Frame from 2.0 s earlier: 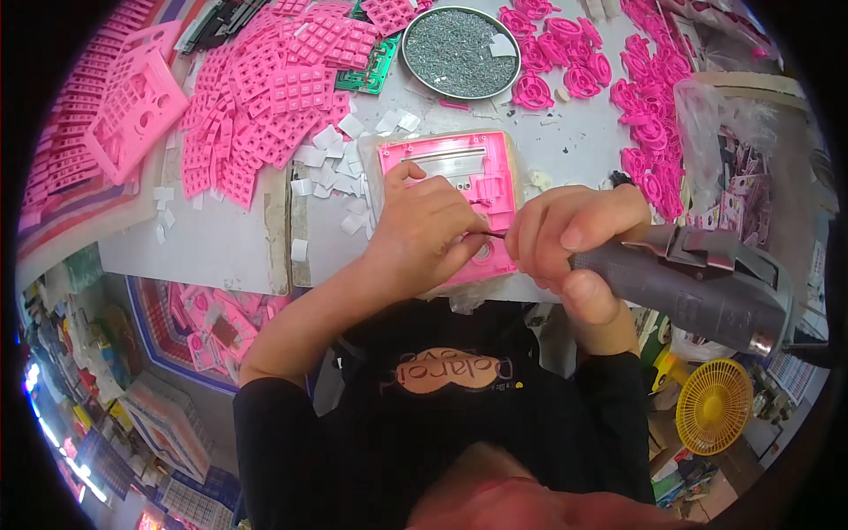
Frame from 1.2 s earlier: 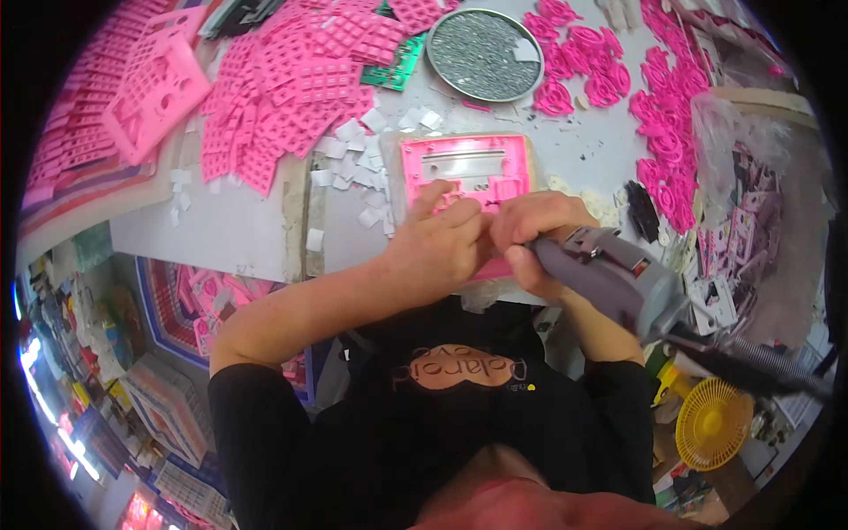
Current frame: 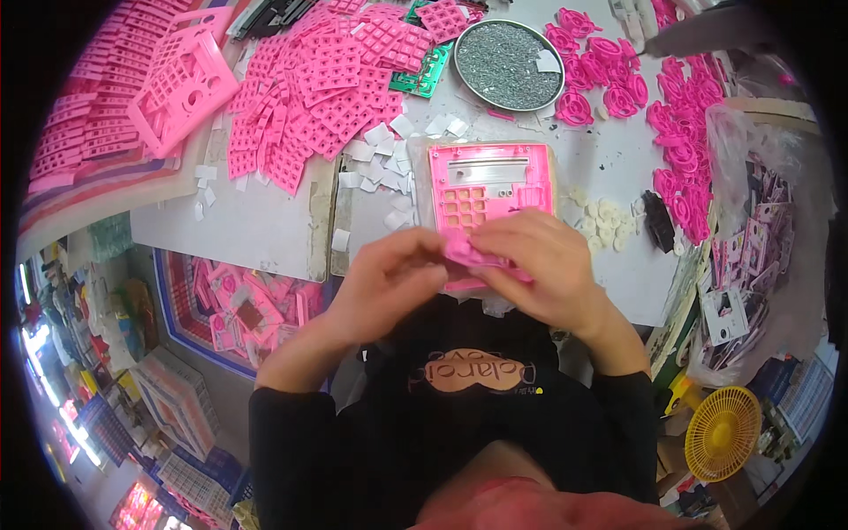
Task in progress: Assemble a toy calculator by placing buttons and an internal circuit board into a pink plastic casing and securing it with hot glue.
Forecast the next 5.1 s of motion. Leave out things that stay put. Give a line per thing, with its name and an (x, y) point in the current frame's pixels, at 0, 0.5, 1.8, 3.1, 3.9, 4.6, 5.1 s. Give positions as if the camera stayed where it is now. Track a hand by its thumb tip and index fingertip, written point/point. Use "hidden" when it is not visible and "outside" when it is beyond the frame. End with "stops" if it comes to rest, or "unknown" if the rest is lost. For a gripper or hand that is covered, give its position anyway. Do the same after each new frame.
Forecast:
pink button pad: (466, 249) (463, 215) (465, 209) (467, 206) (463, 212) stops
left hand: (438, 265)/(449, 246) (430, 257)/(439, 240) (335, 13)/(329, 7) (429, 222)/(444, 203) (433, 260)/(447, 238) (422, 260)/(441, 241) (422, 149)/(420, 129)
right hand: (474, 272)/(480, 245) (476, 205)/(478, 188) (468, 310)/(454, 228) (465, 304)/(461, 223) (486, 287)/(484, 240) (496, 278)/(491, 245) (484, 275)/(479, 240)

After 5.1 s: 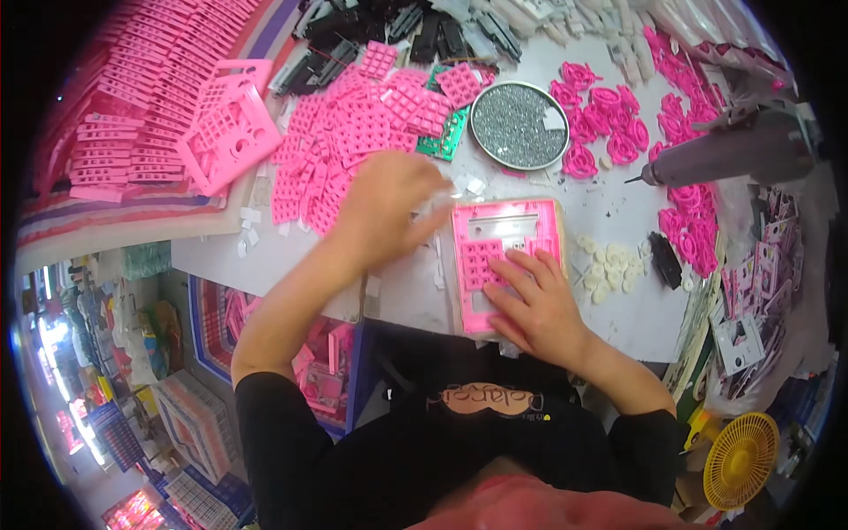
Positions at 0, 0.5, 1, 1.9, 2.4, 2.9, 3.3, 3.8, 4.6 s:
brown-backed circuit board with wires: hidden hidden (352, 19) (368, 102) (385, 81) (220, 32) (472, 162) (436, 240) (402, 263)
green circuit board with wires: (444, 135) (444, 135) (367, 36) (392, 95) (395, 92) (405, 92) stops
left hand: (442, 208)/(440, 190) (440, 77)/(422, 71) outside (350, 108)/(339, 126) (365, 68)/(347, 62) (220, 49)/(219, 32) (428, 181)/(466, 153) (420, 280)/(423, 196) (400, 283)/(421, 245)

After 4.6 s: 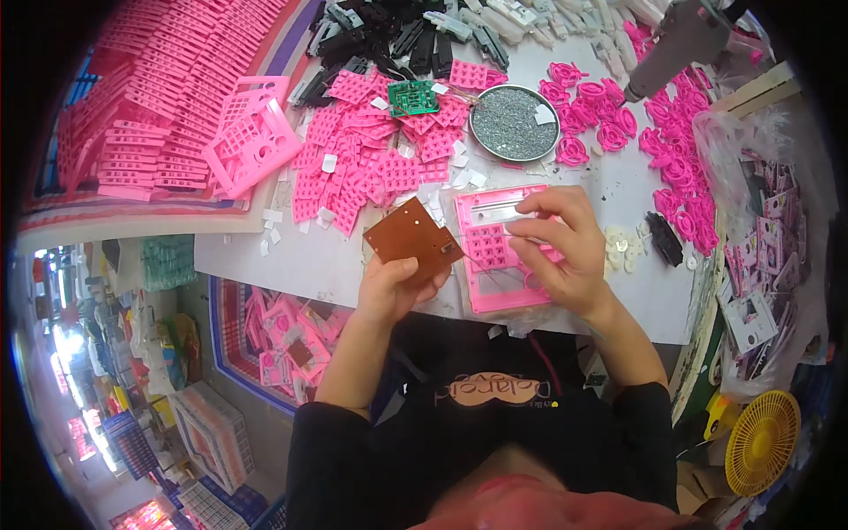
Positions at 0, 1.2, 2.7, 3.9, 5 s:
gray electric screwdriver: (676, 48) (676, 48) (676, 48) (676, 48) (580, 222)
brown-backed circuit board with wires: (412, 242) (459, 310) (484, 240) stops
left hand: (410, 258)/(430, 228) (473, 324)/(478, 308) (487, 312)/(485, 273) (528, 105)/(504, 112) (494, 270)/(492, 261)
right hand: (516, 232)/(513, 224) (583, 336)/(578, 329) (505, 230)/(499, 187) (509, 283)/(499, 246) (511, 258)/(520, 213)

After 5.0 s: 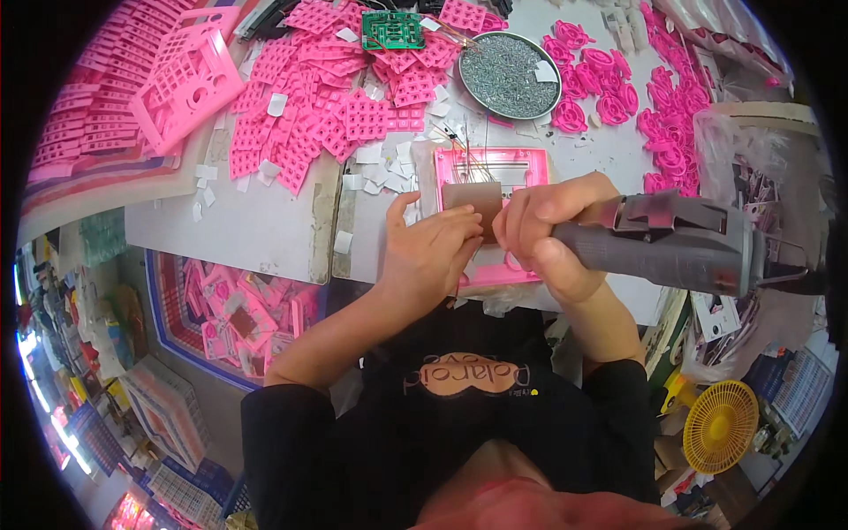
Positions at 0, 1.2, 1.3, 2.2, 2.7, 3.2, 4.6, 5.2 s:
gray electric screwdriver: (662, 245) (695, 206) (703, 210) (703, 270) (667, 282) (624, 251) (590, 192) (663, 118)
left hand: (472, 240)/(473, 231) (489, 229)/(490, 209) (496, 189)/(495, 173) (486, 228)/(488, 220) (473, 248)/(472, 245) (466, 227)/(459, 224) (468, 286)/(474, 264) (462, 234)/(461, 232)
right hand: (533, 250)/(545, 193) (577, 198)/(588, 152) (594, 199)/(602, 152) (600, 274)/(610, 220) (541, 288)/(551, 238) (500, 253)/(516, 220) (459, 203)/(474, 173) (472, 213)/(468, 137)

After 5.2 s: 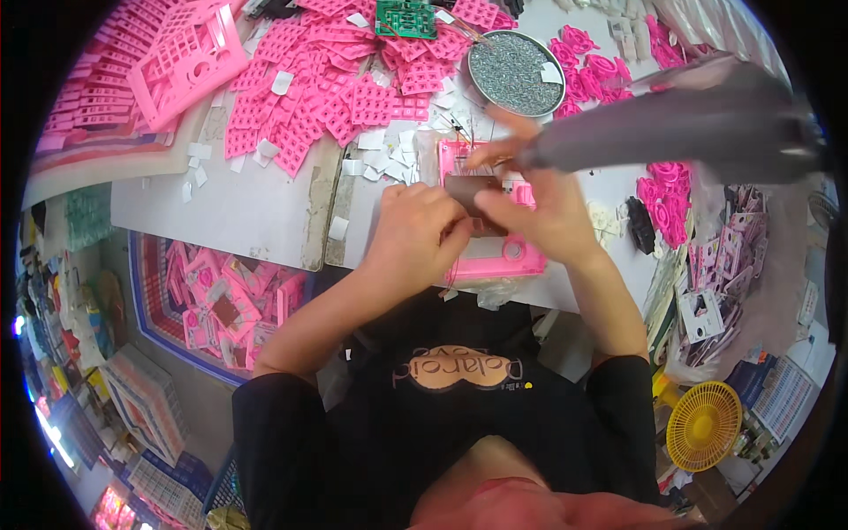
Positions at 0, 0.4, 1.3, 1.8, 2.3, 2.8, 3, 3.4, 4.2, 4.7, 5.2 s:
left hand: (461, 226)/(459, 224) (456, 238)/(459, 230) (455, 233)/(456, 227) (456, 236)/(456, 228) (468, 239)/(468, 232) (466, 229)/(466, 226) (464, 243)/(469, 232) (460, 248)/(464, 240) (441, 257)/(445, 254) (464, 216)/(466, 208) (464, 243)/(469, 232)
right hand: (478, 204)/(478, 129) (484, 227)/(478, 213) (487, 229)/(485, 220) (486, 230)/(484, 219) (487, 238)/(487, 221) (481, 254)/(483, 244) (482, 264)/(483, 253) (484, 268)/(478, 252) (487, 278)/(475, 253) (477, 285)/(467, 254) (480, 280)/(470, 247)

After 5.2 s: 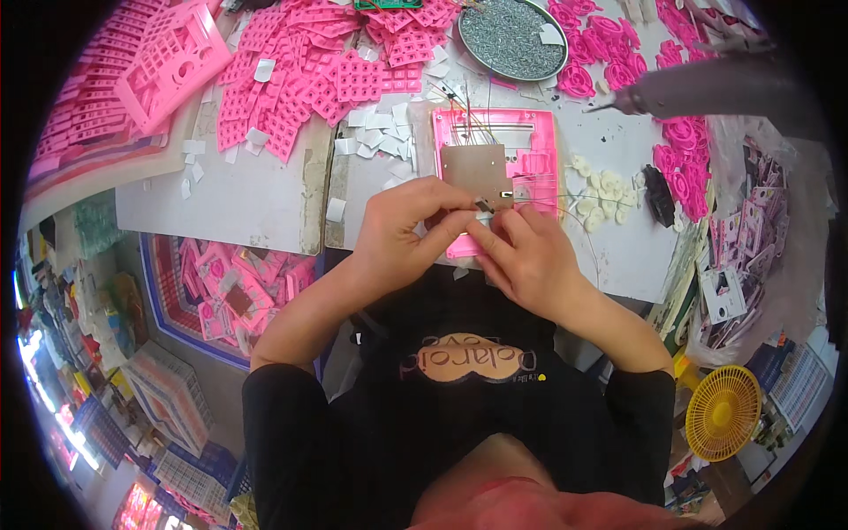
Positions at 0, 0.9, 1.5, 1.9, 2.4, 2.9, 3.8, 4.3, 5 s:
left hand: (465, 218)/(469, 205) (489, 260)/(499, 250) (493, 271)/(530, 248) (498, 272)/(535, 245) (465, 197)/(475, 179) (473, 127)/(459, 110) (479, 120)/(475, 109) (496, 156)/(494, 145) (497, 152)/(494, 139)
right hand: (487, 257)/(473, 222) (537, 261)/(539, 246) (540, 253)/(537, 231) (555, 249)/(536, 220) (487, 127)/(502, 128) (483, 193)/(474, 177) (519, 166)/(519, 160) (525, 194)/(530, 187) (523, 185)/(526, 176)

